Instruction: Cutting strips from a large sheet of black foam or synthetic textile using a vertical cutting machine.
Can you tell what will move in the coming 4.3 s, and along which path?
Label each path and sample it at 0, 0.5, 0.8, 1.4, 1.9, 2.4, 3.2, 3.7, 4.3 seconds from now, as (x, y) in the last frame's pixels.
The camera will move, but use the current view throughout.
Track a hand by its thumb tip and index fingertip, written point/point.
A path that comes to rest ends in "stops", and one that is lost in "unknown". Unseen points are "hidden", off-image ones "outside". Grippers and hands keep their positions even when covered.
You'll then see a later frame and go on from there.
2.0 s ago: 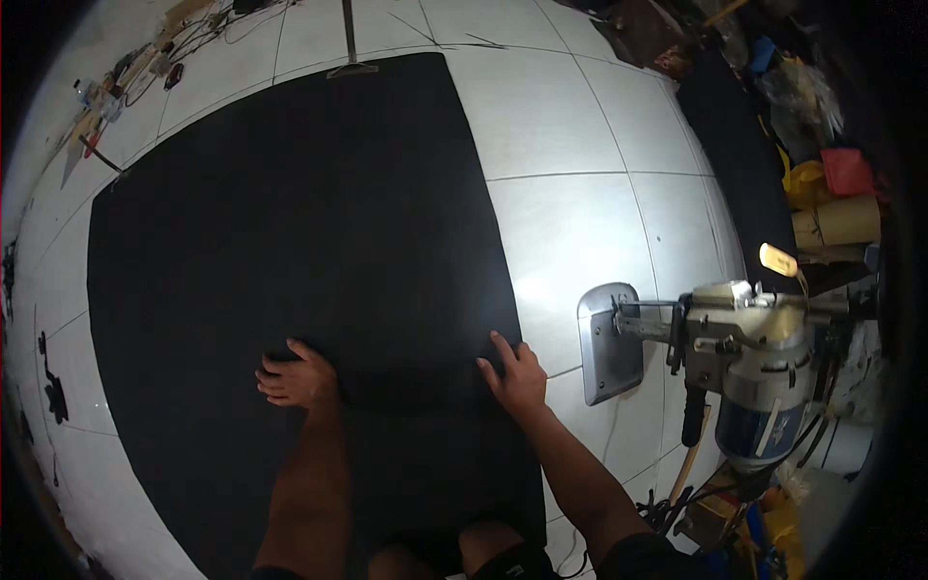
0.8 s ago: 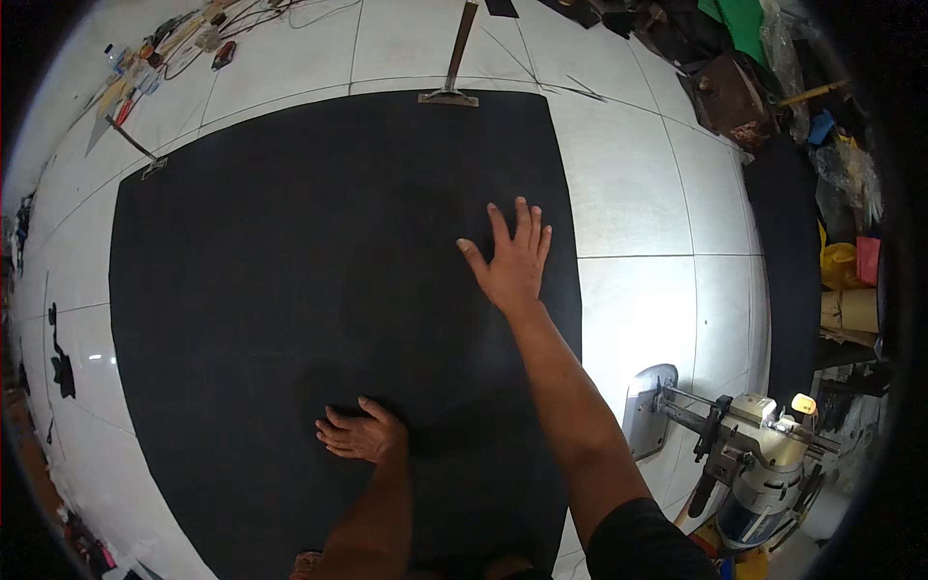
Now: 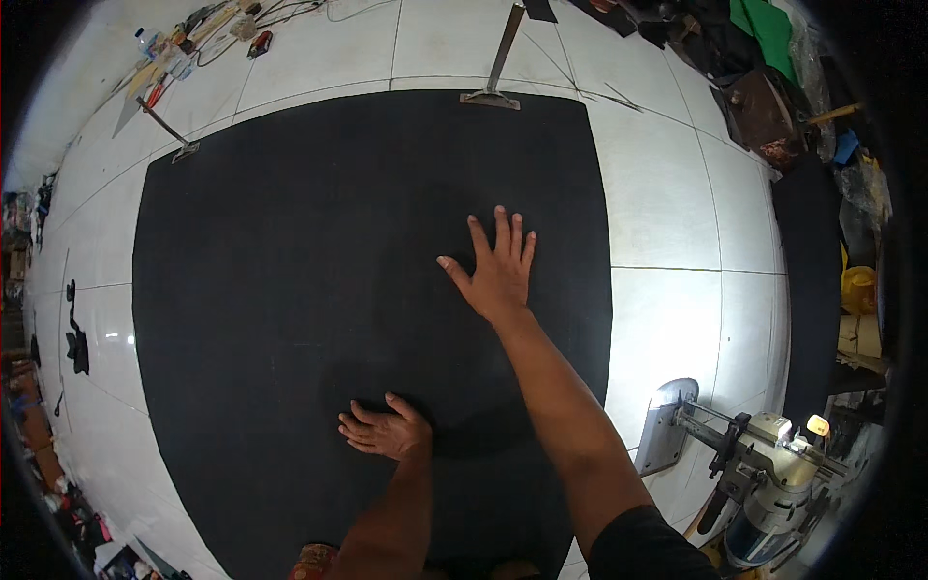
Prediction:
right hand: (444, 259)/(476, 218) (412, 265)/(441, 221) (404, 267)/(431, 227) (374, 276)/(393, 233) (377, 275)/(395, 233) (375, 276)/(394, 234) (375, 274)/(393, 231) (442, 400)/(454, 367) (457, 526)/(460, 504)

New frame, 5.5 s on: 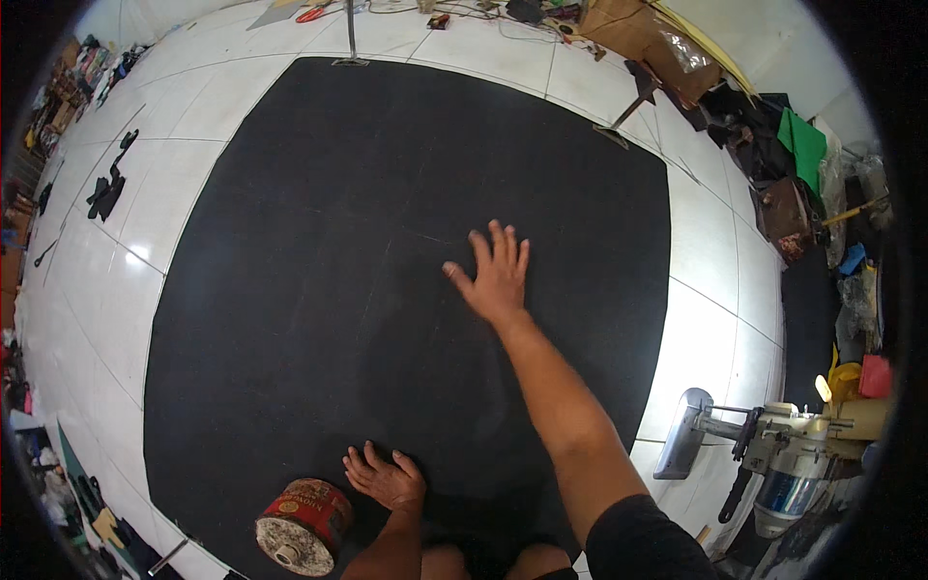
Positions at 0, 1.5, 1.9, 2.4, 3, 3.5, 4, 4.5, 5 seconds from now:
left hand: (393, 453)/(364, 445) (386, 451)/(355, 444) stops
right hand: (450, 266)/(476, 232) (491, 336)/(522, 301) unknown

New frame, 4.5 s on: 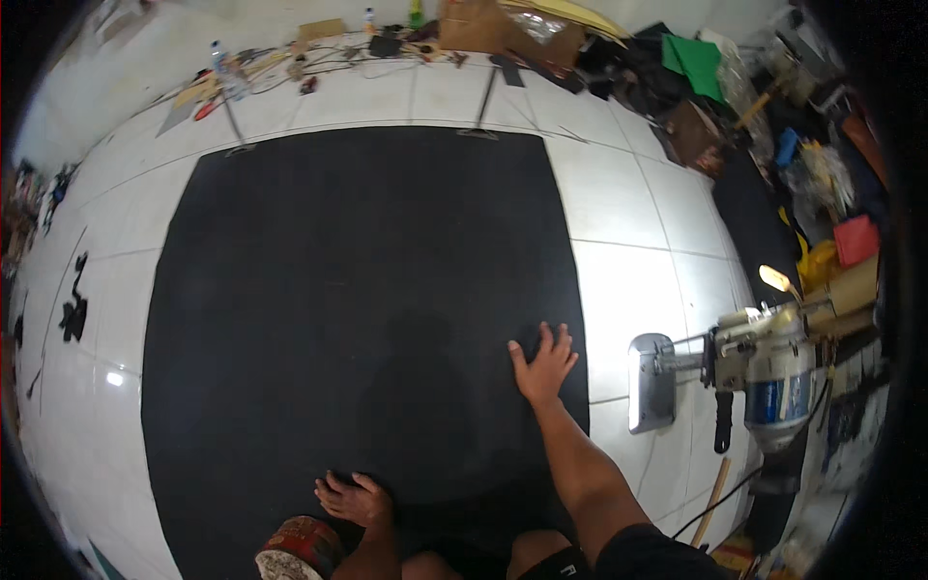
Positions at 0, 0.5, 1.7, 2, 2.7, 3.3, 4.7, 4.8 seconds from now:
vertical cutting machine: (761, 365) (761, 365) (761, 365) (761, 365) (761, 365) (761, 365) (739, 367) (735, 375)
right hand: (514, 346)/(547, 326) (444, 360)/(481, 316) (492, 456)/(515, 422) (490, 457)/(511, 425) (490, 459)/(511, 427) (483, 458)/(505, 422) (695, 417)/(704, 414) (691, 425)/(701, 422)

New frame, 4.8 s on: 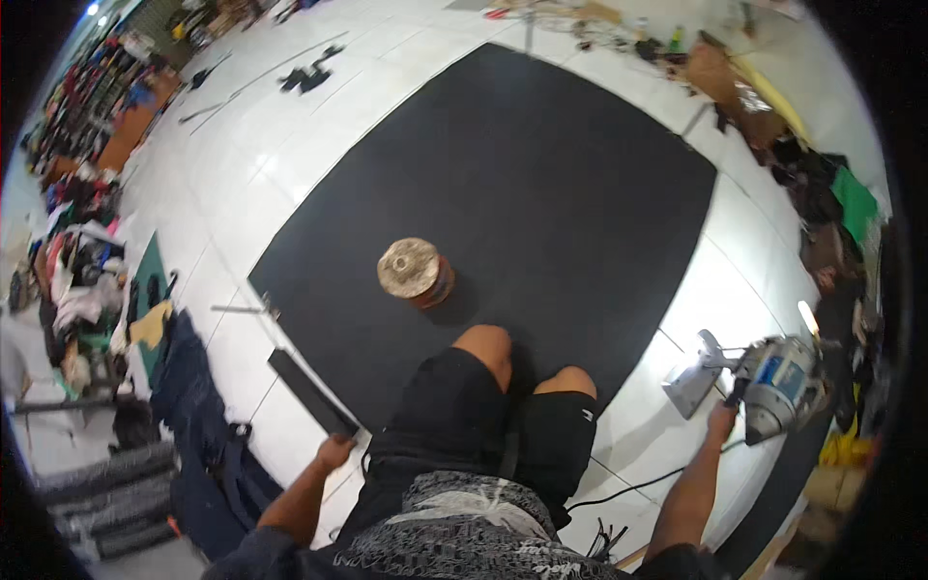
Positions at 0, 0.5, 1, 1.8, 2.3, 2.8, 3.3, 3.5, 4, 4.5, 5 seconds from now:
vertical cutting machine: (768, 380) (761, 382) (760, 397) (760, 392) (754, 391) (757, 404) (757, 407) (757, 408) (759, 401) (759, 404) (757, 396)
red tin can: (416, 273) (416, 273) (416, 273) (416, 273) (416, 273) (430, 244) (428, 245) (422, 244) (355, 243) (342, 252) (363, 226)
left hand: (357, 443)/(350, 444) (351, 429)/(353, 431) (372, 416)/(374, 401) (398, 370)/(394, 360) (377, 240)/(372, 225) (430, 244)/(422, 220) (413, 228)/(400, 222) (401, 224)/(390, 223) (332, 216)/(317, 217) (316, 231)/(303, 235) (463, 164)/(462, 152)
right hand: (721, 399)/(728, 407) (704, 409)/(712, 416) (705, 417)/(714, 426) (707, 412)/(715, 422) (704, 409)/(708, 422) (705, 420)/(709, 438) (703, 424)/(702, 442) (700, 424)/(696, 447) (699, 422)/(703, 438) (701, 419)/(704, 438) (700, 409)/(706, 420)

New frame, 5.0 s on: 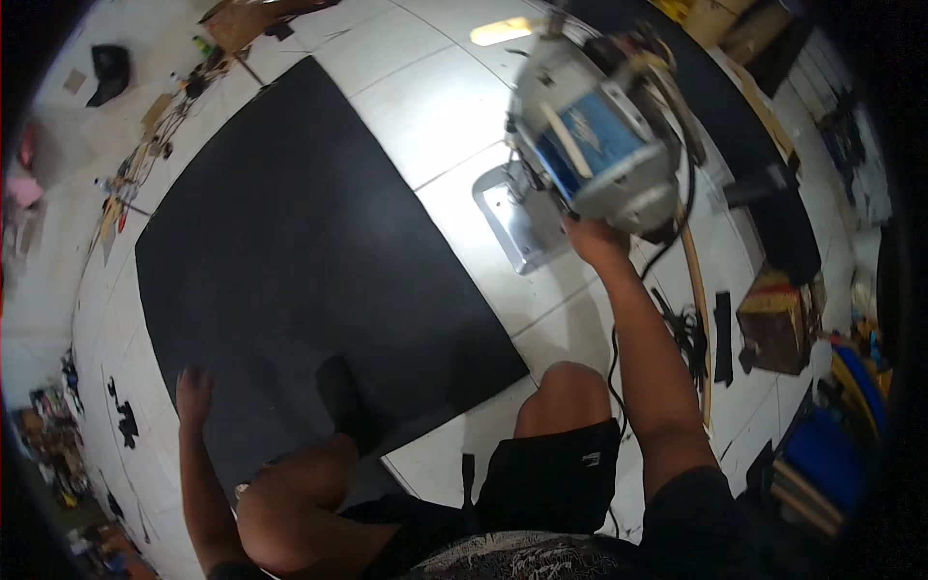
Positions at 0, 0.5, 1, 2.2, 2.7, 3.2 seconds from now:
vertical cutting machine: (587, 138) (565, 153) (628, 242) (689, 368) (639, 313) (628, 294)
left hand: (207, 377)/(198, 370) (362, 255)/(363, 231) (420, 276)/(422, 254) (469, 323)/(486, 298) (447, 314)/(473, 286) (446, 305)/(470, 277)
right hand: (562, 218)/(582, 206) (554, 233)/(565, 220) (603, 315)/(612, 306) (631, 407)/(632, 390) (619, 365)/(617, 347) (611, 338)/(612, 328)

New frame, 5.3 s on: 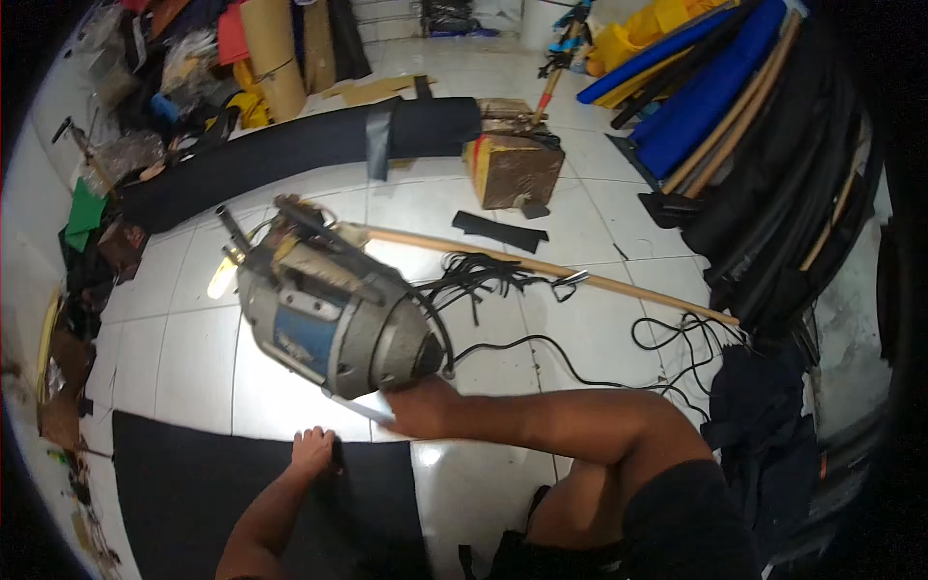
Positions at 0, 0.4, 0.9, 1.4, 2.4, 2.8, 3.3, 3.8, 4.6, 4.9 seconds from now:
stack of short black fabric strips: (500, 231) (500, 231) (496, 233) (495, 235) (594, 343) (339, 472) (309, 509) (301, 522) (260, 553) (257, 562)
left hand: (341, 467)/(332, 437) (336, 472)/(329, 454) (335, 479)/(330, 473) (342, 480)/(339, 458) (333, 515)/(322, 499) (316, 503)/(343, 493) (305, 515)/(312, 505) (289, 529)/(291, 519) (245, 559)/(244, 546) (242, 564)/(243, 554)
right hand: (392, 423)/(396, 399) (539, 274)/(539, 269) (526, 260)/(518, 234) (533, 255)/(526, 229) (654, 362)/(637, 329) (406, 498)/(392, 461) (341, 522)/(349, 497) (340, 485)/(349, 466) (321, 554)/(301, 545) (325, 558)/(302, 551)

